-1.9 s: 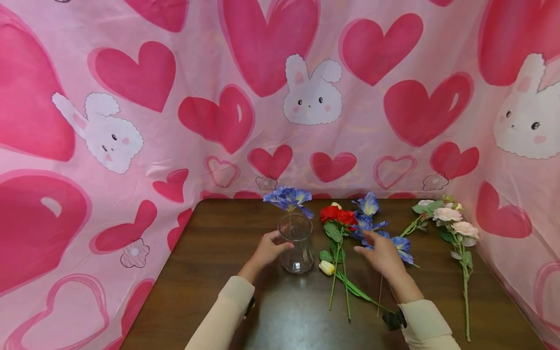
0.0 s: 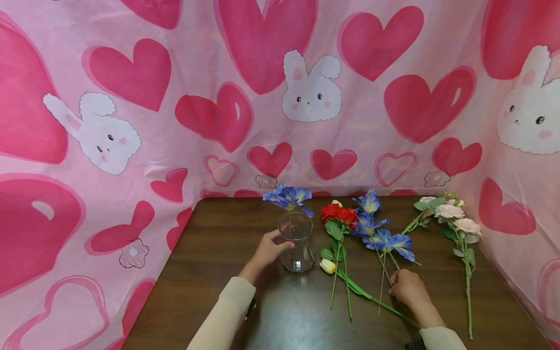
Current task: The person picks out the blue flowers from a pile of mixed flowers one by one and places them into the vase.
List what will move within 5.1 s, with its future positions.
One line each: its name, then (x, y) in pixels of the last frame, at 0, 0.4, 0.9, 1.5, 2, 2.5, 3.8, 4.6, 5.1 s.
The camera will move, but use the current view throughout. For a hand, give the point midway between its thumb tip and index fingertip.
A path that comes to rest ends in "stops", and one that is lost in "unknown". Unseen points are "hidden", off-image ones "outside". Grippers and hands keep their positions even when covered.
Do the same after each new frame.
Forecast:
blue iris flower: (368, 229) (369, 228) (374, 219) (370, 201) (364, 184) (348, 172) (287, 193) (283, 194) (247, 179)
left hand: (293, 238) (293, 239) (293, 238) (293, 237) (289, 236) (267, 222) (293, 211) (288, 206) (257, 189)
right hand: (396, 293) (397, 292) (397, 285) (387, 268) (374, 254) (355, 245) (310, 261) (308, 262) (310, 257)

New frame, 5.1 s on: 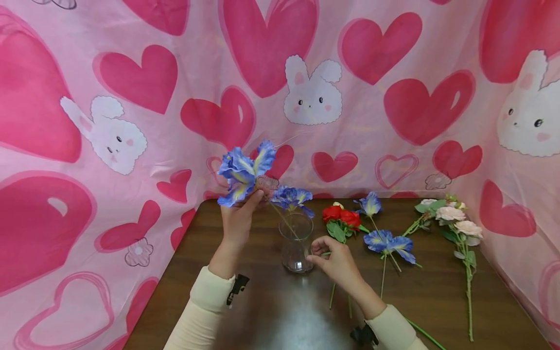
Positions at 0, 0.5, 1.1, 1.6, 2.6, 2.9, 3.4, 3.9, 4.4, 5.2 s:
blue iris flower: (248, 179) (236, 180) (247, 191) (257, 198) (264, 210) (267, 212) (271, 211) stops
left hand: (259, 188) (247, 188) (260, 198) (269, 207) (277, 221) (279, 224) (281, 224) (282, 222) (283, 223) (288, 234)
right hand: (310, 256) (310, 245) (301, 239) stops

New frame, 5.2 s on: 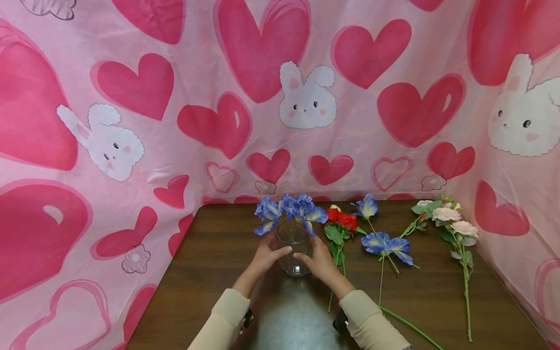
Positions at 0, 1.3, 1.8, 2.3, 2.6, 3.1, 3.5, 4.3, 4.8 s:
right hand: (299, 243) (299, 243) (307, 245) (350, 241) (381, 249) (398, 266) (396, 268) (399, 264) (403, 258)

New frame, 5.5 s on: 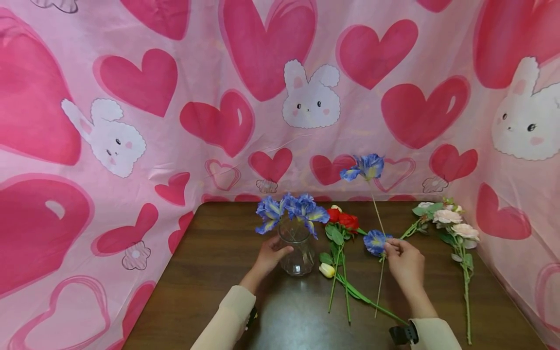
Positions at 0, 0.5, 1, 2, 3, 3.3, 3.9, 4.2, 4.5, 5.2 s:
blue iris flower: (367, 174) (353, 159) (342, 150) (294, 155) (268, 174) (267, 174) (254, 176) (263, 187) (279, 200) (300, 217)
left hand: (291, 242) (290, 241) (268, 235) (267, 198) (279, 194) (278, 193) (261, 186) (263, 194) (272, 212) (286, 231)
right hand: (389, 244) (376, 236) (366, 231) (332, 241) (316, 253) (313, 253) (315, 255) (314, 259) (309, 257) (299, 245)

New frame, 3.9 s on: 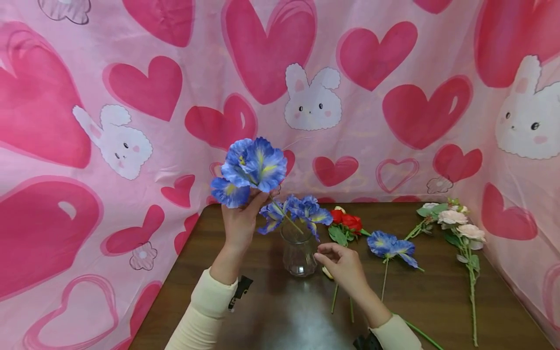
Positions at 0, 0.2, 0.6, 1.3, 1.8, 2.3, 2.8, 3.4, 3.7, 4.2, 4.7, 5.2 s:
blue iris flower: (255, 177) (265, 188) (281, 200) (302, 217) (315, 226) (320, 230) (321, 229) (320, 227) (319, 229) (320, 233) stops
left hand: (262, 186) (265, 194) (274, 212) (288, 231) (301, 237) (303, 241) (301, 241) (301, 237) (302, 239) (300, 242) (298, 243) (295, 231)
right hand: (317, 255) (316, 259) (311, 258) (301, 245) stops

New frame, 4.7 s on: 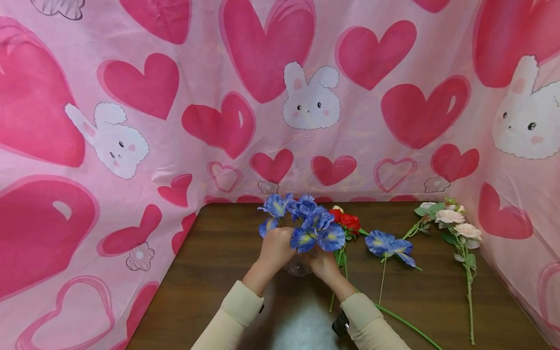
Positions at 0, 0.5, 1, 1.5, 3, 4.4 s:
left hand: (297, 243) (294, 231) (270, 215) (255, 225) (292, 249) (289, 250)
right hand: (305, 246) (302, 246) (301, 245) (301, 245) (301, 243) (318, 249)

